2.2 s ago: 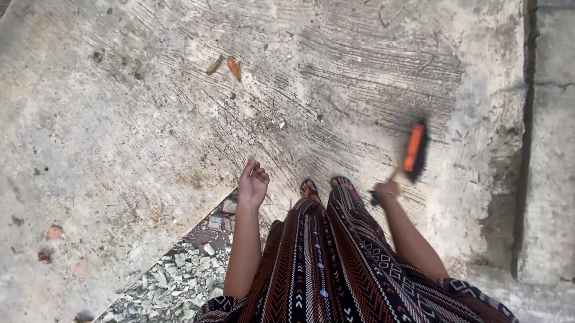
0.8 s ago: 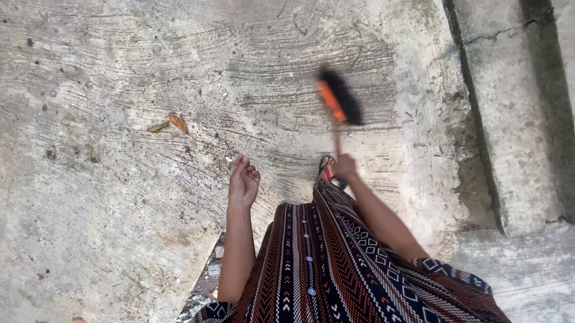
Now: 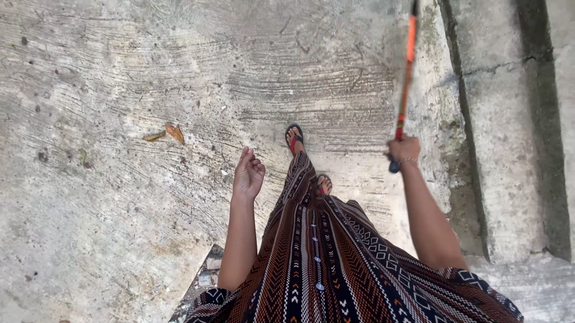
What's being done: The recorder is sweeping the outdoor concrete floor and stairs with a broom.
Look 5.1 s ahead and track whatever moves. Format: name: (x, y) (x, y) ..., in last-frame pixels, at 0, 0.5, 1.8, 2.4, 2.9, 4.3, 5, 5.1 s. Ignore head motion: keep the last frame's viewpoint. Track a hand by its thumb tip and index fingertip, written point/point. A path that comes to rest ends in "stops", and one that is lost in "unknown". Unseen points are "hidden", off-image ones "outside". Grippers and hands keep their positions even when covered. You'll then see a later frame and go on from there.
orange broom with black bristles: (408, 76) (296, 79) outside outside outside outside (185, 6) (186, 3)
left hand: (250, 150)/(247, 146) (224, 78)/(226, 77) outside outside outside outside/(124, 10) outside/(180, 0) outside
right hand: (387, 140)/(393, 141) (300, 127)/(305, 128) (287, 25)/(290, 25) outside outside outside outside outside

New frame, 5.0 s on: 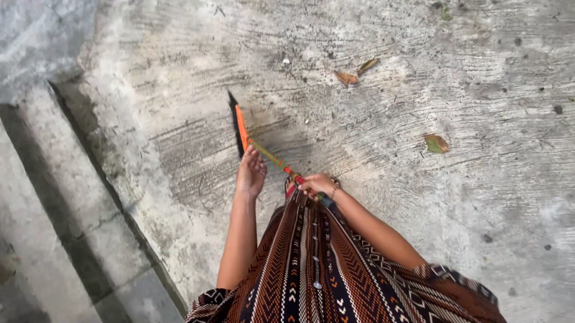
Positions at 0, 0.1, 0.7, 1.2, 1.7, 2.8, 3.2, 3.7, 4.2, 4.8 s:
orange broom with black bristles: (261, 150) (263, 154) (383, 107) (317, 151) (394, 109) (322, 17) (289, 12) (396, 13) (325, 21) (457, 86)
orange-brown dry leaf: (346, 78) (346, 78) (346, 78) (346, 78) (346, 78) (346, 78) (346, 78) (410, 12) (506, 94) (506, 94)
broad green-brown leaf: (437, 144) (437, 144) (437, 144) (437, 144) (437, 144) (437, 144) (437, 144) (437, 144) (437, 144) (470, 94)
left hand: (253, 154)/(252, 147) (249, 155)/(248, 147) (265, 157)/(261, 151) (287, 140)/(286, 133) (279, 145)/(277, 139) (255, 21)/(256, 21) (264, 11)/(266, 10) (271, 6)/(272, 7) (300, 5)/(301, 3) (349, 15)/(350, 14)
right hand: (302, 187)/(301, 186) (301, 187)/(300, 185) (364, 174)/(370, 168) (347, 192)/(346, 193) (374, 166)/(388, 161) (307, 67)/(319, 66) (312, 56)/(313, 59) (363, 61)/(366, 63) (334, 73)/(337, 77) (419, 120)/(425, 124)

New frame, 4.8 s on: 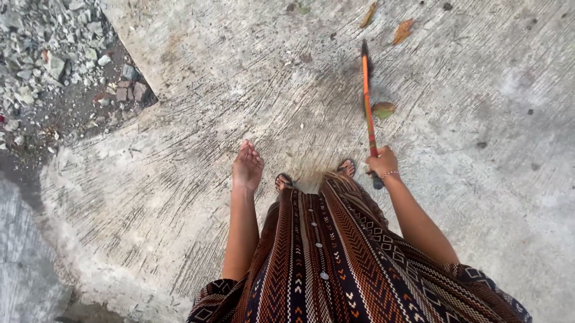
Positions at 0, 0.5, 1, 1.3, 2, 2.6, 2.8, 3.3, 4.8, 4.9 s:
orange broom with black bristles: (368, 112) (381, 129) (454, 86) (405, 47) (320, 32) outside outside outside outside outside
broad green-brown leaf: (384, 109) (428, 88) (498, 48) (466, 52) stops
left hand: (245, 146)/(244, 140) (308, 112)/(306, 107) (309, 127)/(307, 122) (307, 115)/(304, 110) (277, 40)/(275, 38) (274, 25)/(270, 26) (274, 14)/(267, 17) (293, 5)/(285, 9) outside outside
right hand: (365, 160)/(371, 158) (429, 172)/(428, 169) (441, 141)/(448, 139) (429, 116)/(428, 112) (345, 57)/(345, 60) (353, 6)/(356, 4) (327, 8)/(327, 10) outside outside outside

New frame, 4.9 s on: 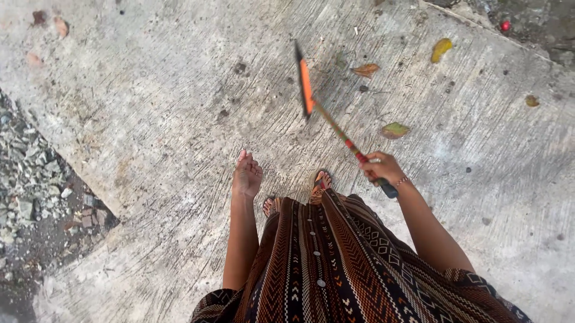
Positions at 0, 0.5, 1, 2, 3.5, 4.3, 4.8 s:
orange broom with black bristles: (326, 116) (371, 100) (454, 134) (472, 53) (344, 52) outside (394, 8)
left hand: (247, 155)/(244, 150) (263, 149)/(259, 144) (307, 132)/(305, 127) (376, 48)/(373, 45) (346, 9)/(341, 7) (361, 4)/(353, 5) (363, 6)/(361, 6)
right hand: (360, 166)/(363, 160) (377, 148)/(380, 147) (430, 193)/(431, 191) (452, 113)/(447, 116) (371, 69)/(370, 74) outside (438, 9)/(440, 13)

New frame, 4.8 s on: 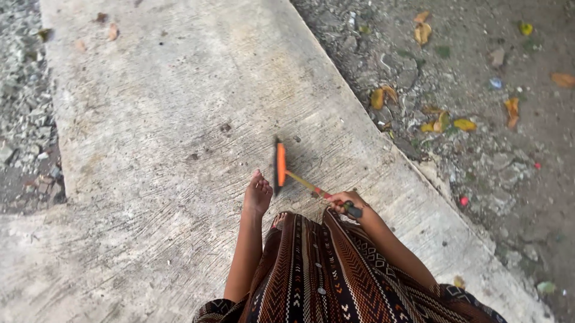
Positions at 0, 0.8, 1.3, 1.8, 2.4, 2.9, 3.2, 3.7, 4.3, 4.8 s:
orange broom with black bristles: (297, 179) (357, 133) (265, 223) outside outside outside outside outside outside outside
left hand: (258, 173)/(258, 171) (252, 204)/(252, 201) (239, 282)/(238, 276) outside outside outside outside outside outside outside
right hand: (330, 198)/(332, 201) (369, 174)/(369, 175) (315, 256)/(312, 243) outside outside outside outside outside outside outside

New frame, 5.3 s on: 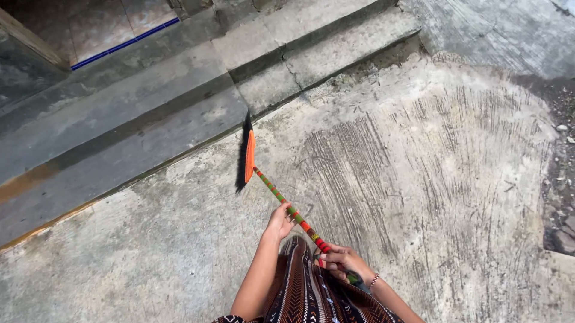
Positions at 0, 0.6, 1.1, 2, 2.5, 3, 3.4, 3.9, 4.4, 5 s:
orange broom with black bristles: (272, 188) (328, 79) (368, 29) outside (355, 8) outside outside (312, 24) outside outside
right hand: (324, 258)/(317, 250) (353, 131)/(351, 127) (375, 75)/(375, 79) outside (390, 24)/(386, 24) outside outside (355, 30)/(348, 34) outside outside

